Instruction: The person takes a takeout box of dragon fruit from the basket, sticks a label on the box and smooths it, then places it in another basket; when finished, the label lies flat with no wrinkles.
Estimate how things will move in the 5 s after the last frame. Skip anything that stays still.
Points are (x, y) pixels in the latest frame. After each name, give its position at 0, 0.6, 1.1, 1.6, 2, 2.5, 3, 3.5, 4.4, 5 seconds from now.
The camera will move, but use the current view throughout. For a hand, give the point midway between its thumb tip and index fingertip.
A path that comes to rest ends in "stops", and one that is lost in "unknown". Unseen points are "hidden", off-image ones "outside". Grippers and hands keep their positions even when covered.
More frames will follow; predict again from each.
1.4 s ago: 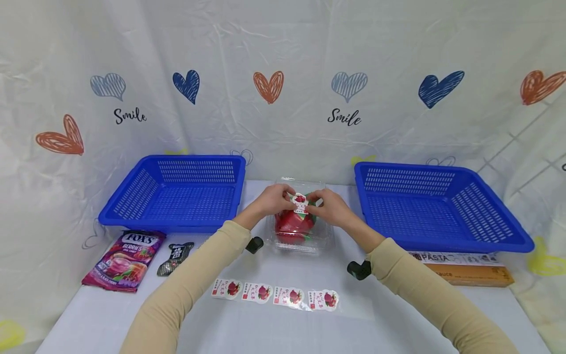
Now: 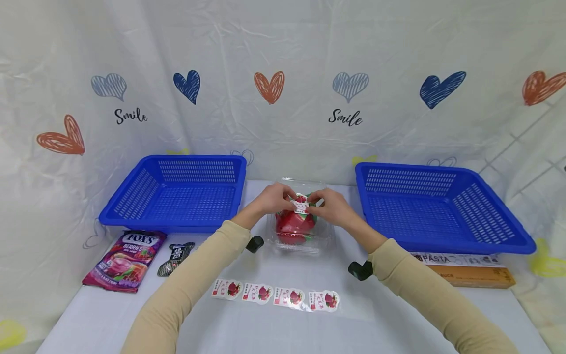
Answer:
clear plastic box of dragon fruit: (298, 220) (298, 220) (298, 220) (298, 220) (298, 218) (299, 218) (298, 217) (301, 216) (307, 208) (317, 196)
left hand: (304, 204) (304, 204) (304, 203) (298, 202) (290, 207) (289, 206) (287, 205) (287, 206) (294, 200) (299, 188)
right hand: (314, 207) (315, 207) (315, 206) (326, 206) (328, 206) (327, 207) (332, 206) (332, 205) (337, 196) (351, 182)

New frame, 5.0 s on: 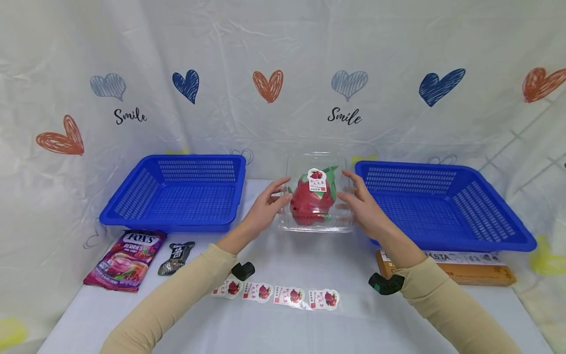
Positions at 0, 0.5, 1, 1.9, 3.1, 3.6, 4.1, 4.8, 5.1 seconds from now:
clear plastic box of dragon fruit: (317, 195) (335, 179) (365, 175) (405, 165) hidden (421, 201) (423, 204) stops
left hand: (298, 187) (302, 175) (314, 180) (376, 203) (381, 207) stops
right hand: (350, 181) (371, 165) (405, 161) (455, 153) unknown

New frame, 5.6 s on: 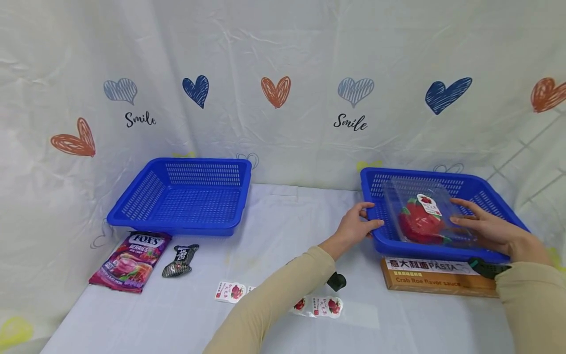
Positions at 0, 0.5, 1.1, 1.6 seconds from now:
left hand: (387, 213) (387, 214) (373, 208) (326, 188)

